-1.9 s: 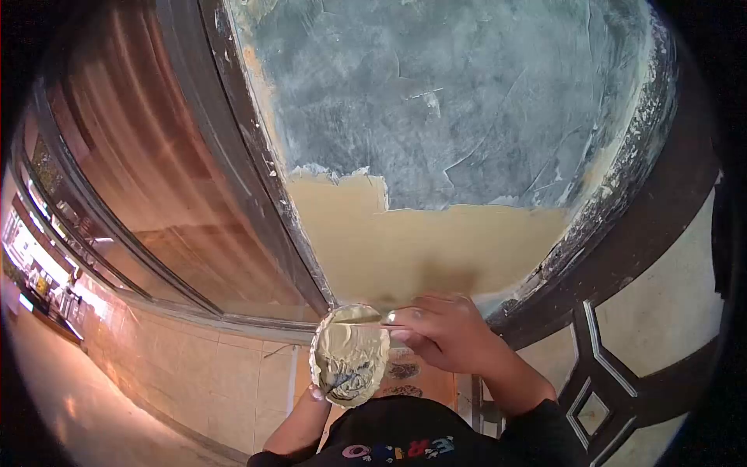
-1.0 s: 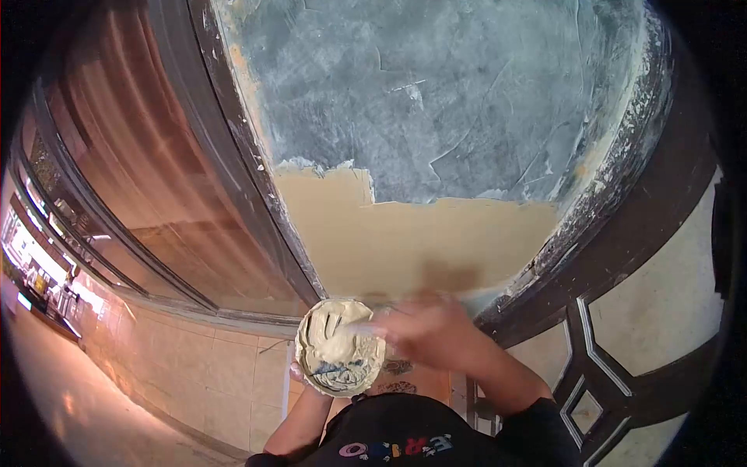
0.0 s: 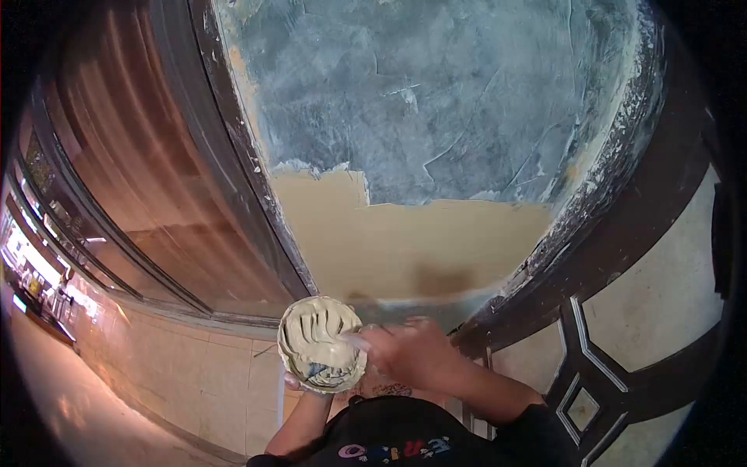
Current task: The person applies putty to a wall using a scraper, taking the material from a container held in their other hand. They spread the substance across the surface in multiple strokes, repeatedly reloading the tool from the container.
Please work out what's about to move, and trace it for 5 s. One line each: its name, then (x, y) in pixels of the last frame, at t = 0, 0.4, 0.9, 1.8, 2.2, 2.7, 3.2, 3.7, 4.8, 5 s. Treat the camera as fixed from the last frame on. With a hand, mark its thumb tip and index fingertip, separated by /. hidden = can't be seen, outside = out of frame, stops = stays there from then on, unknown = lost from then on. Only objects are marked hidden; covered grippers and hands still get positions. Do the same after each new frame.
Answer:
round container of putty: (323, 344) (325, 350) (328, 352) (322, 355) (307, 342) (308, 345) (303, 350) (321, 351) (351, 355) (362, 357)
red plastic scraper: (354, 341) (358, 311) (350, 319) (360, 326) (355, 325) (370, 325) (385, 317) (385, 311) (386, 315) (394, 320)
left hand: (293, 346)/(308, 309) (300, 330)/(321, 307) (291, 378)/(316, 313) (305, 357)/(322, 314) (254, 359)/(294, 308) (257, 342)/(299, 310) (245, 350)/(293, 310) (261, 357)/(306, 310) (337, 324)/(352, 305) (343, 331)/(364, 312)
right hand: (373, 342)/(368, 332) (372, 318)/(379, 312) (357, 330)/(364, 325) (373, 331)/(378, 326) (373, 348)/(354, 337) (388, 353)/(372, 345) (407, 332)/(398, 321) (408, 315)/(397, 307) (403, 343)/(393, 334) (404, 343)/(398, 336)

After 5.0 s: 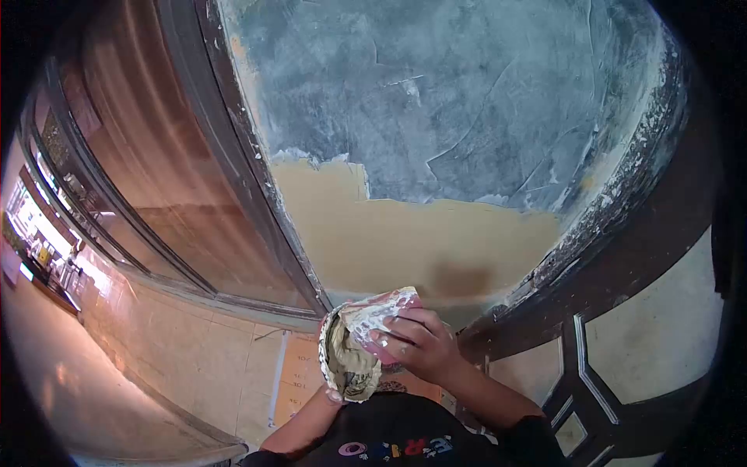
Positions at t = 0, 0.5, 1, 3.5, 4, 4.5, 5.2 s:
round container of putty: (348, 354) (341, 353) (294, 340) hidden hidden (314, 316) hidden
red plastic scraper: (381, 321) (437, 298) (417, 290) (466, 232) (508, 262) (520, 256) (510, 272)
left hand: (330, 326)/(356, 308) (302, 353)/(333, 324) (250, 340)/(290, 313) unknown
right hand: (389, 346)/(382, 338) (452, 298)/(447, 287) (433, 286)/(429, 276) (476, 226)/(479, 226) (520, 262)/(524, 260) (530, 257)/(533, 255) (522, 283)/(523, 271)

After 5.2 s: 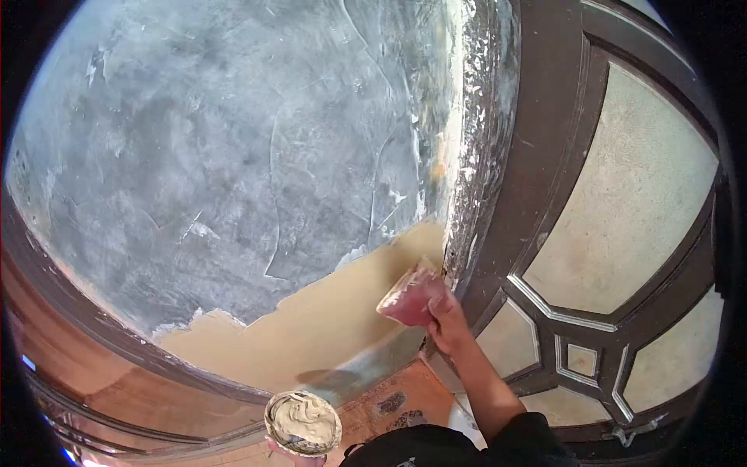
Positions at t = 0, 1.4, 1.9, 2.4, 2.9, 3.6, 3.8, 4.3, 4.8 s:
round container of putty: hidden (320, 422) (301, 440) (278, 451) (270, 453) (242, 449) (247, 446) (254, 449) (261, 448)
red plastic scraper: (414, 295) (393, 361) (345, 273) (243, 329) (198, 316) (258, 417) (258, 419) (253, 424) (259, 429)
right hand: (432, 299)/(427, 285) (401, 358)/(404, 354) (318, 308)/(313, 303) (263, 343)/(253, 341) (227, 319)/(221, 312) (290, 427)/(272, 421) (289, 431)/(268, 427) (284, 442)/(259, 435) (282, 449)/(263, 445)

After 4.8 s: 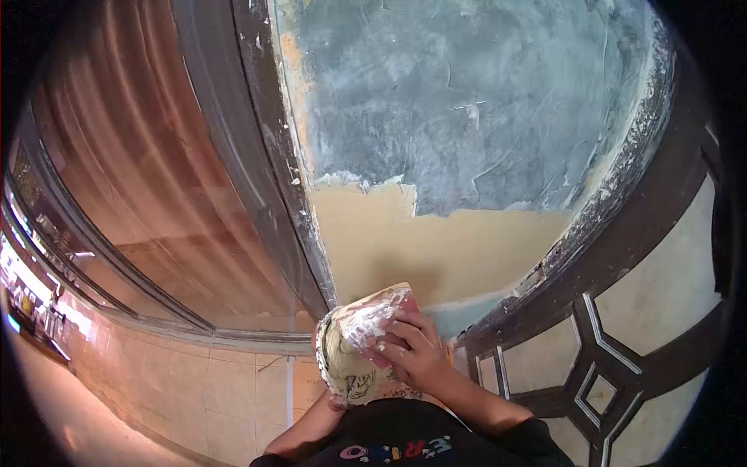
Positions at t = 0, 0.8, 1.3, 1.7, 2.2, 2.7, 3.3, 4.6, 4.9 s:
round container of putty: (340, 351) (350, 355) (348, 352) (356, 344) (351, 345) (375, 342) (393, 340) hidden hidden
red plastic scraper: (377, 323) (462, 243) (502, 242) (449, 243) (561, 257) (540, 253) (520, 276) (416, 291) (412, 295)
right hand: (385, 354)/(377, 342) (478, 245)/(471, 240) (515, 240)/(508, 235) (467, 246)/(462, 240) (573, 259)/(572, 253) (550, 255)/(549, 246) (529, 279)/(529, 274) (426, 317)/(420, 300) (427, 314)/(424, 299)

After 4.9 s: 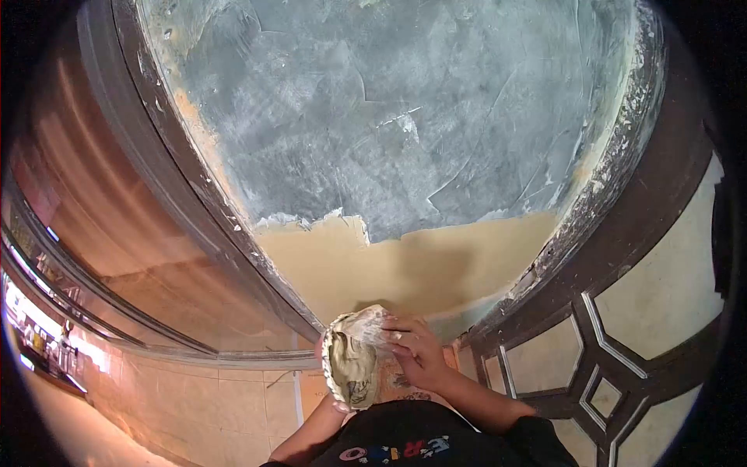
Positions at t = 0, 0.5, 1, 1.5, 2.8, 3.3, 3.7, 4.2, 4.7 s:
red plastic scraper: (373, 328) (395, 278) (430, 271) (421, 266) (473, 258) (379, 270) (464, 256) (418, 285) (434, 255)
right hand: (392, 346)/(385, 333) (414, 282)/(408, 274) (445, 273)/(439, 263) (434, 263)/(428, 255) (486, 261)/(478, 252) (398, 277)/(393, 269) (481, 256)/(476, 246) (438, 289)/(429, 281) (453, 254)/(443, 251)

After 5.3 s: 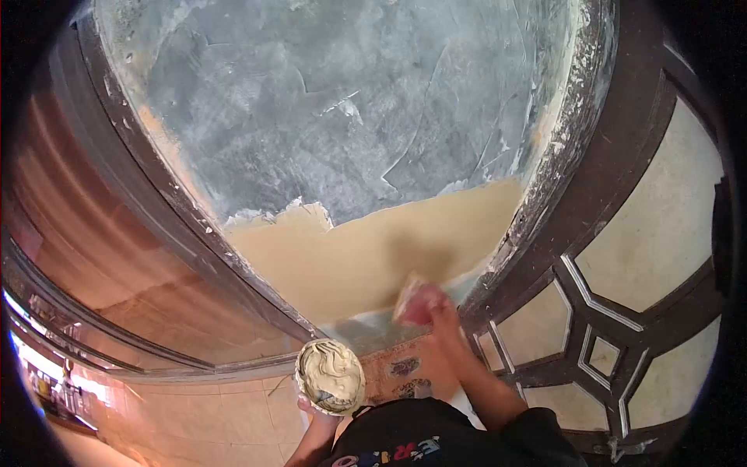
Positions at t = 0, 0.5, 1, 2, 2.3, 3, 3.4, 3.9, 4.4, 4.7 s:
round container of putty: (330, 377) (283, 399) (269, 396) hidden hidden (376, 354) (386, 343) (385, 347) (372, 355) (346, 364)
red plastic scraper: (418, 301) (330, 320) (355, 307) (433, 288) (454, 277) (457, 309) (425, 310) (395, 305) (373, 312) (383, 278)
left hand: (291, 397)/(317, 355) (250, 419)/(267, 381) (235, 412)/(254, 378) unknown
right hand: (433, 302)/(434, 298) (344, 326)/(342, 310) (362, 310)/(368, 300) (443, 287)/(442, 282) (463, 273)/(462, 270) (460, 303)/(457, 305) (433, 311)/(431, 306) (420, 313)/(411, 301) (393, 319)/(385, 307) (398, 277)/(393, 262)

